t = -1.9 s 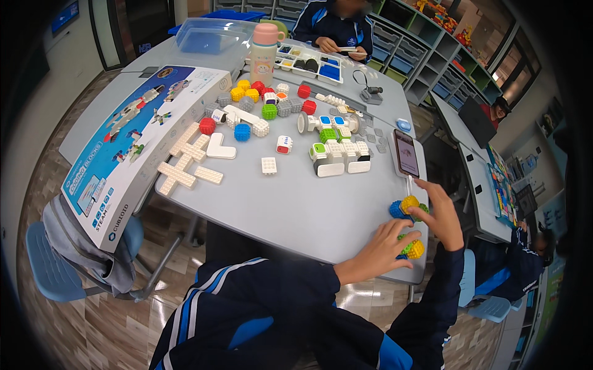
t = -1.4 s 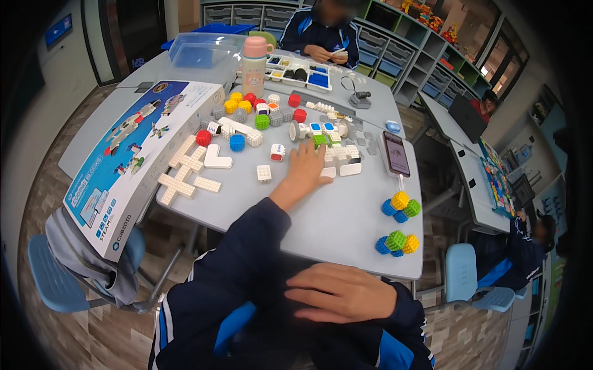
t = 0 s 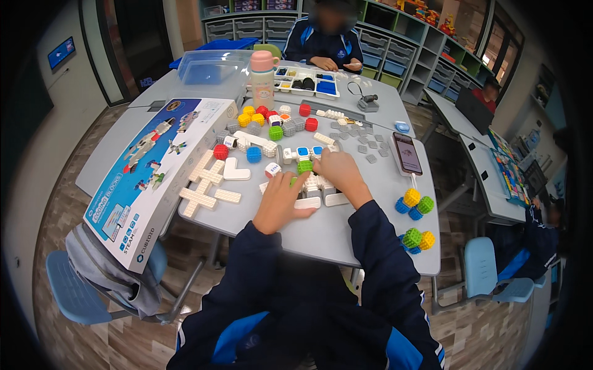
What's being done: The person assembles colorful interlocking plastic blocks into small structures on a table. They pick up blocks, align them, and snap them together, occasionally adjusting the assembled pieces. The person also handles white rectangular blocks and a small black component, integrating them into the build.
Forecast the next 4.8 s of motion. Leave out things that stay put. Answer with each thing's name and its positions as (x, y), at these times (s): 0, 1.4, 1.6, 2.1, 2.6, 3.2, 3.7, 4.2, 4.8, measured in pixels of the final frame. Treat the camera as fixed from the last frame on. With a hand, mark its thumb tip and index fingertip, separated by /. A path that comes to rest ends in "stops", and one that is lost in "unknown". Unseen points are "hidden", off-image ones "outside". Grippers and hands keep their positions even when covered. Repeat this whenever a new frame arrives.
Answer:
white block assembly with green-faced module: (308, 192) (305, 192) (304, 192) (308, 192) (310, 198) (297, 209) (290, 210) (295, 211) (295, 215)
white and green block assembly with blue-faced motor: (332, 186) (328, 179) (328, 181) (326, 180) (337, 188) (326, 196) (341, 184) stops
green studded cube: (305, 167) (300, 166) (299, 167) (302, 166) (313, 168) (297, 181) (280, 178) (284, 181) (290, 187)
white motor block with blue face: (302, 153) (303, 153) (302, 152) (302, 153) (316, 150) (296, 163) (272, 161) (277, 164) (280, 166)
gray and white wheel: (280, 154) (281, 155) (281, 155) (280, 154) (289, 147) (266, 164) (254, 170) (254, 172) (259, 172)
gray and white wheel: hidden hidden hidden (337, 151) (358, 156) (347, 155) (362, 152) (362, 163) (362, 166)
left hand: (312, 208)/(308, 173) (315, 208)/(304, 173) (309, 197)/(298, 174) (319, 206)/(305, 175) (315, 214)/(308, 177) (308, 185)/(306, 180) (281, 173)/(290, 179) (287, 175)/(293, 183) (283, 176)/(289, 193)
right hand: (316, 162)/(328, 162) (317, 100)/(323, 110) (309, 128)/(316, 134) (327, 176)/(332, 173) (332, 172)/(328, 176) (315, 185)/(318, 181) (336, 161)/(332, 175) (338, 171)/(350, 179) (291, 183)/(307, 189)

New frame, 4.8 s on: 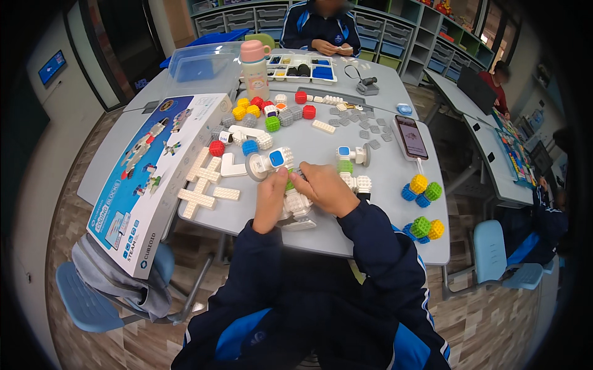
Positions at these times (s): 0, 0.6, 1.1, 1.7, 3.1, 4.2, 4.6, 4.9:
white block assembly with green-faced module: (296, 209) (293, 204) (296, 207) (297, 208) (301, 205) (316, 221) (313, 216) (309, 214)
green studded cube: (288, 180) (284, 175) (288, 178) (288, 179) (289, 178) (313, 190) (306, 186) (300, 184)
white motor block with blue face: (278, 159) (271, 157) (274, 159) (276, 160) (275, 160) (307, 169) (299, 165) (289, 163)
gray and white wheel: (257, 166) (254, 170) (255, 171) (256, 171) (254, 171) (282, 176) (272, 172) (265, 170)
left hand: (281, 169)/(290, 186) (270, 162)/(288, 173) (274, 166)/(291, 178) (276, 168)/(293, 179) (272, 166)/(292, 178) (304, 176)/(312, 193) (294, 173)/(307, 191) (287, 170)/(302, 186)
right hand: (289, 177)/(307, 181) (376, 104)/(367, 126) (389, 117)/(388, 126) (366, 112)/(373, 107) (330, 100)/(338, 102) (319, 93)/(330, 95) (310, 83)/(322, 90) (276, 133)/(293, 144)

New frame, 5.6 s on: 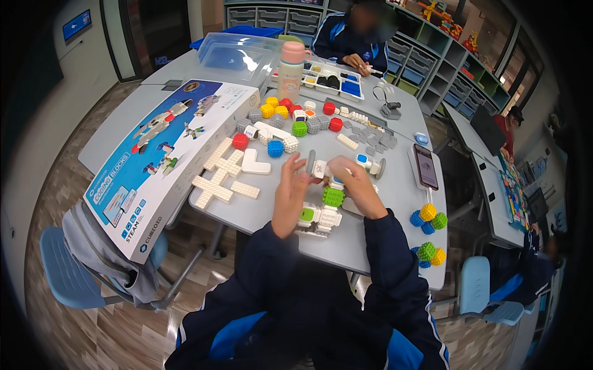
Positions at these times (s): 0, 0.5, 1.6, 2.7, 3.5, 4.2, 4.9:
white block assembly with green-faced module: (319, 220) (322, 235) (327, 225) stops
green studded cube: (334, 196) (330, 208) (353, 184) (340, 173) (382, 116) (385, 115) (389, 113)
white motor block with blue face: (332, 171) (327, 184) (345, 158) (316, 166) (300, 168) (315, 174) (323, 133)
gray and white wheel: (310, 164) hidden hidden (308, 150) stops
left hand: (303, 171)/(303, 155) (295, 173)/(303, 171) (328, 139)/(320, 137) (310, 161)/(311, 168) (289, 157)/(305, 172) (306, 166)/(318, 179) (321, 141)/(317, 131)
right hand: (328, 167)/(325, 174) (309, 187)/(312, 183) (354, 152)/(349, 159) (322, 176)/(325, 170) (376, 101)/(376, 110) (345, 104)/(355, 105) (373, 95)/(368, 99)

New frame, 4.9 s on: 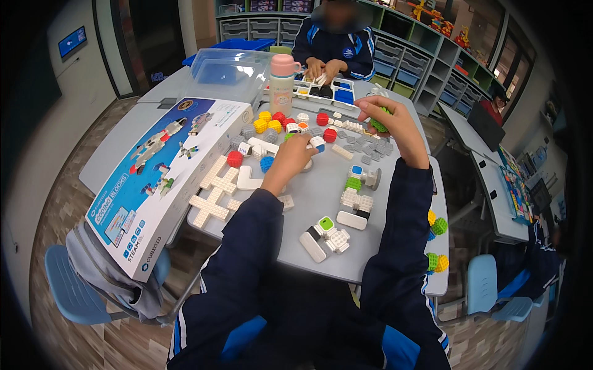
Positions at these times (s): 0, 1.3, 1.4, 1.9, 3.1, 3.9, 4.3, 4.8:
white block assembly with green-faced module: (324, 239) (324, 239) (324, 239) (324, 239) (303, 220) (288, 221) (288, 226) (289, 226)
green studded cube: (380, 121) hidden hidden hidden (370, 253) (291, 139) (282, 137) (297, 139)
left hand: (315, 154)/(311, 143) (347, 181)/(347, 173) (348, 180)/(348, 172) (340, 176)/(343, 167) (291, 220)/(306, 208) (266, 213)/(287, 198) stops
right hand: (362, 105)/(358, 108) (334, 113)/(346, 110) (334, 114)/(347, 110) (322, 100)/(334, 104) (369, 236)/(353, 235) (286, 146)/(296, 126) (286, 139)/(282, 127) (297, 141)/(300, 128)

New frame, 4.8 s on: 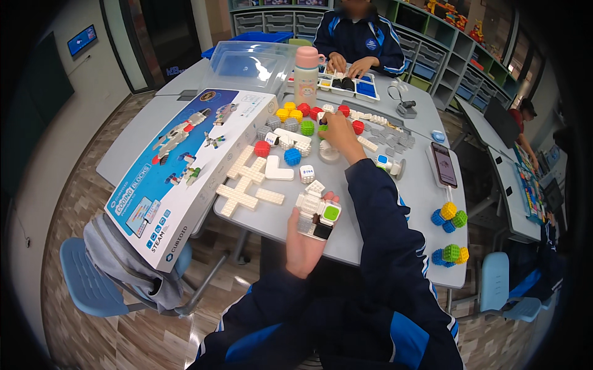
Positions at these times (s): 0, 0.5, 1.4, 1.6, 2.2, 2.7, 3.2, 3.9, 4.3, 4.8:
red studded cube: (344, 111) (344, 111) (318, 101) (305, 109) (317, 111) stops
red studded cube: (357, 128) (357, 128) (357, 128) (357, 128) (356, 129) (319, 99) (304, 111) (316, 116) stops
right hand: (322, 132)/(325, 120) (303, 126)/(310, 116) (318, 105)/(322, 94) (305, 117)/(306, 105) (353, 127)/(355, 120) (320, 102)/(323, 92) (303, 117)/(306, 110) (312, 119)/(319, 115) (315, 122)/(321, 120) (387, 144)/(390, 142)

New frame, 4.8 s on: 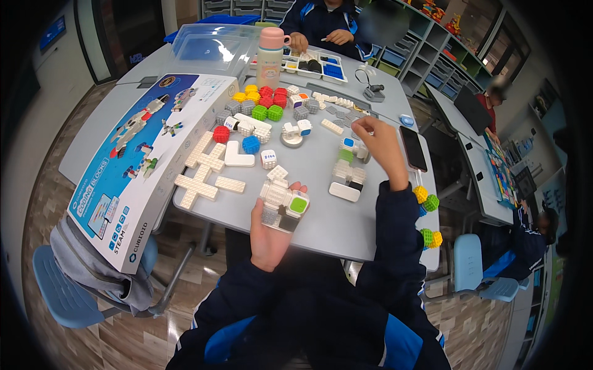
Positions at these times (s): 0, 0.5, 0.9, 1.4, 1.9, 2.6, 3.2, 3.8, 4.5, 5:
white block assembly with green-faced module: (284, 205) (299, 191) (310, 194) (301, 196) stops
white and green block assembly with blue-faced motor: (348, 169) (337, 164) (347, 172) (306, 255) (301, 253) (287, 250) (294, 249) (293, 248) (290, 245) (305, 246)
white motor block with blue face: (303, 128) (303, 128) (303, 128) (303, 128) (304, 130) (291, 119) stops
gray and white wheel: (367, 154) (362, 142) (369, 136) (310, 225) (299, 130) (292, 138) stops
left hand: (258, 198)/(285, 182) (302, 198)/(297, 182) (322, 208)/(309, 181) (296, 241)/(294, 224) (275, 225)/(302, 225) (264, 222)/(287, 227) (278, 221)/(293, 226) (274, 219)/(294, 222) (255, 218)/(289, 222) (316, 238)/(312, 223)
right hand: (354, 127)/(358, 125) (350, 140)/(357, 133) (362, 123)/(361, 116) (300, 226)/(303, 202) (308, 138)/(306, 127) (297, 124)/(301, 112) (277, 145)/(282, 130) (286, 148)/(290, 125) (291, 176)/(293, 169) (309, 226)/(314, 217)

